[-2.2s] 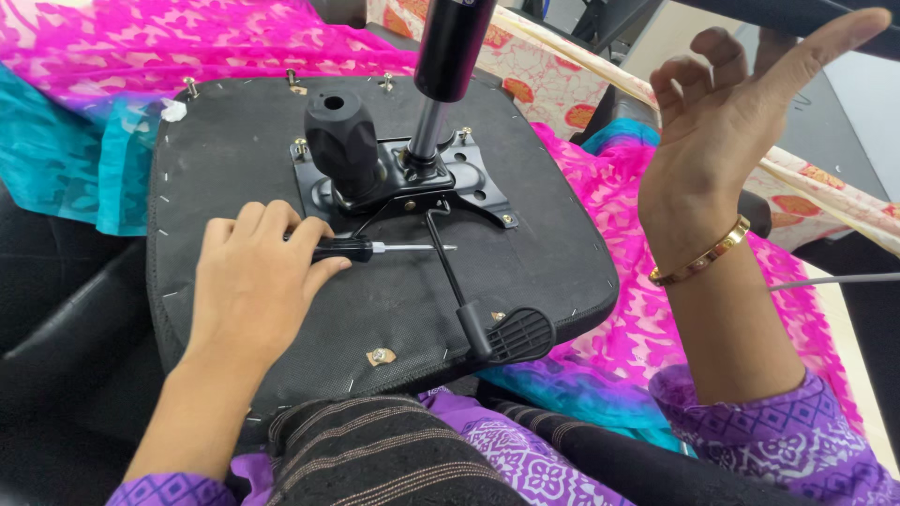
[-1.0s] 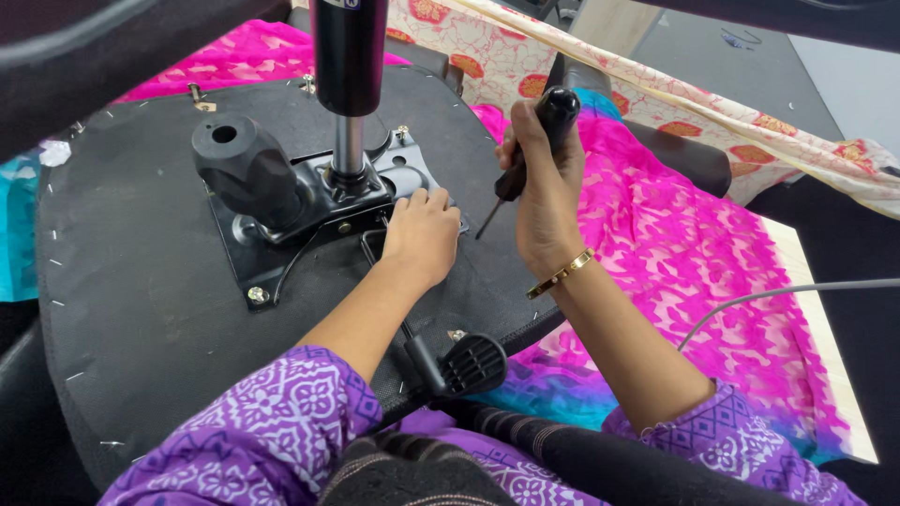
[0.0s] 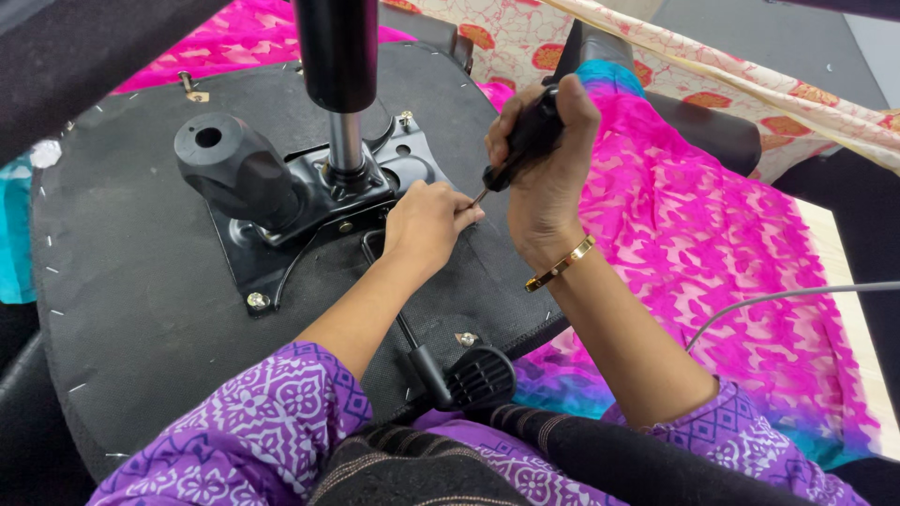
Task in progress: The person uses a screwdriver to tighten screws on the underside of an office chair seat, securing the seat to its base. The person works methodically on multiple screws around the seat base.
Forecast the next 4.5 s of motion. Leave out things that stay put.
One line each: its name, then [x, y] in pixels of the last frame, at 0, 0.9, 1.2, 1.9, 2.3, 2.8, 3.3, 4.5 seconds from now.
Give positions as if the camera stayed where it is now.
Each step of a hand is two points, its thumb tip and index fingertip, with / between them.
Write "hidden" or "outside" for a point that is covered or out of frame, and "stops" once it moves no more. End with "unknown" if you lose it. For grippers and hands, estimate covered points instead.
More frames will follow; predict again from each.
black-handled screwdriver: [523, 143] [523, 140] [525, 136] [513, 129] [505, 119] [526, 122] [509, 131] [509, 127]
right hand: [581, 84]/[524, 124] [580, 68]/[526, 114] [589, 63]/[526, 101] [551, 53]/[504, 118] [549, 41]/[537, 20] [582, 6]/outside [539, 72]/[520, 72] [547, 76]/[530, 54]

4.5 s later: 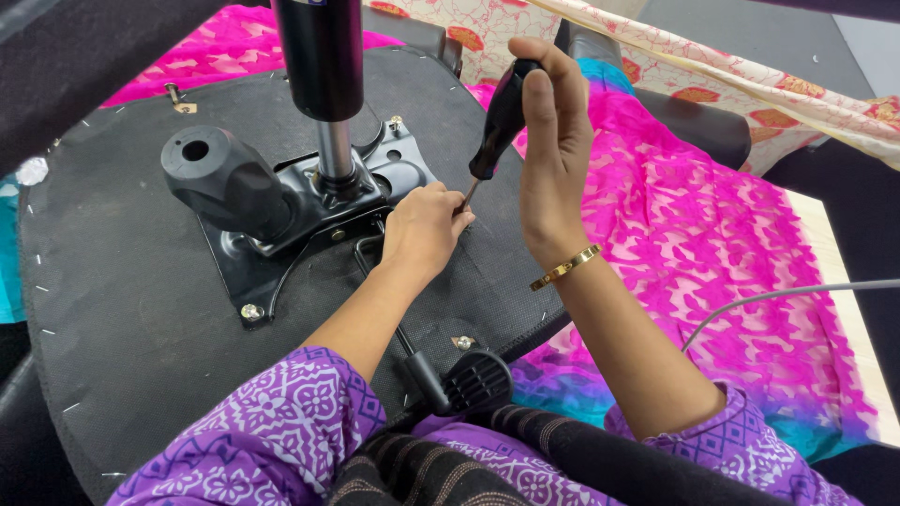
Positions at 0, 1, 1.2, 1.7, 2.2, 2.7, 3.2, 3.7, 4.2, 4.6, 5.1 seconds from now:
left hand: [472, 215]/[461, 213] [476, 213]/[463, 214] [476, 213]/[463, 213] [475, 210]/[461, 212] [475, 208]/[462, 204] [474, 206]/[463, 208] [474, 211]/[462, 210] [470, 212]/[461, 210] [476, 213]/[462, 209] [474, 207]/[478, 195] [477, 204]/[477, 199]
right hand: [534, 77]/[517, 56] [526, 72]/[522, 61] [561, 74]/[535, 51] [561, 74]/[534, 47] [541, 78]/[517, 52] [547, 69]/[527, 43] [508, 84]/[530, 77] [495, 102]/[539, 86] [523, 85]/[529, 61] [515, 86]/[528, 68] [543, 77]/[535, 47]

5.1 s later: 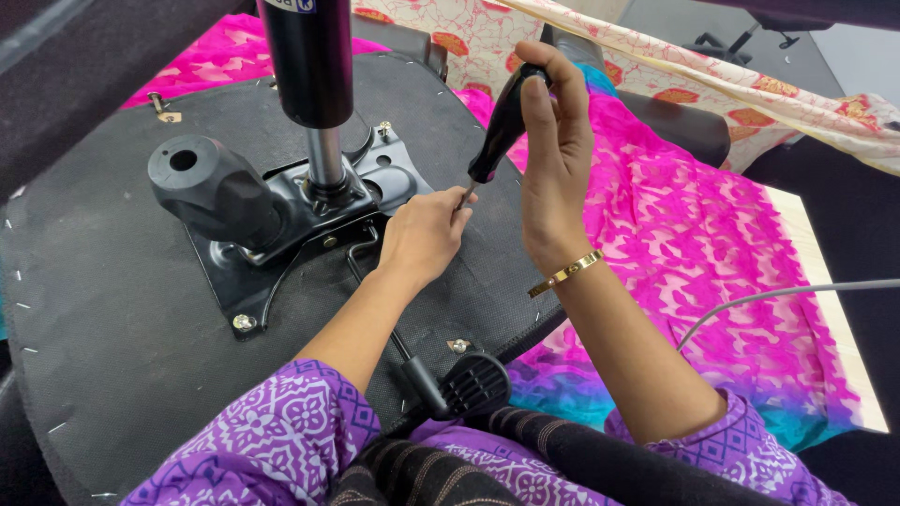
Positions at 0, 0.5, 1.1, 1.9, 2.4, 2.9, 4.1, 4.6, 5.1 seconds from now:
black-handled screwdriver: [501, 134] [501, 131] [495, 133] [496, 135] [496, 133] [526, 162] [536, 225] stops
left hand: [467, 208]/[467, 203] [468, 207]/[460, 210] [467, 206]/[458, 212] [467, 208]/[460, 206] [468, 205]/[458, 202] [466, 219]/[454, 202] [320, 85]/[235, 11] [359, 53]/[302, 21] [361, 60]/[309, 27]
right hand: [531, 82]/[521, 52] [531, 85]/[526, 48] [505, 92]/[514, 54] [496, 94]/[520, 63] [535, 89]/[525, 54] [493, 165]/[487, 151] [509, 222]/[524, 217] stops

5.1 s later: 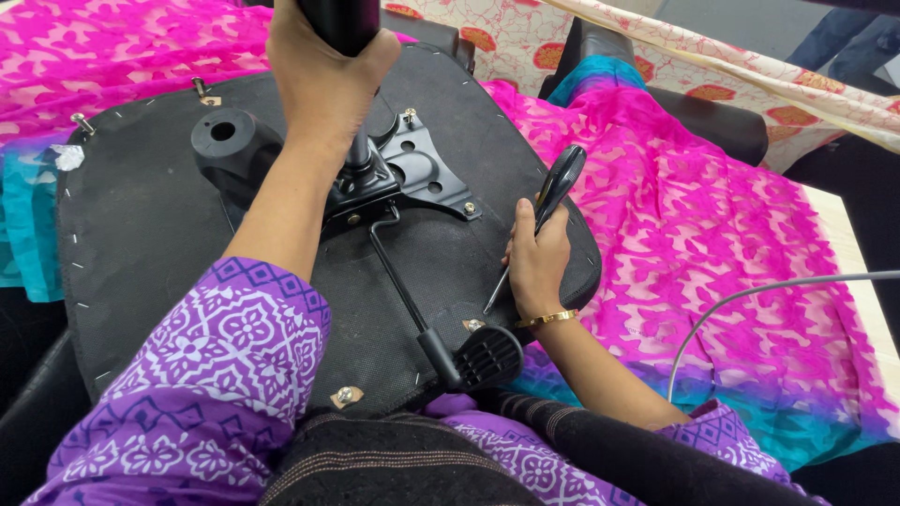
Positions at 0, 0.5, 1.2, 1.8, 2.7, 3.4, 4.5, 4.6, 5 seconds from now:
left hand: [383, 37]/[337, 6] [382, 175]/[326, 117] [459, 201]/[458, 190] [474, 199]/[454, 190] [473, 193]/[450, 188] [474, 193]/[453, 191] [474, 206]/[456, 195] stops

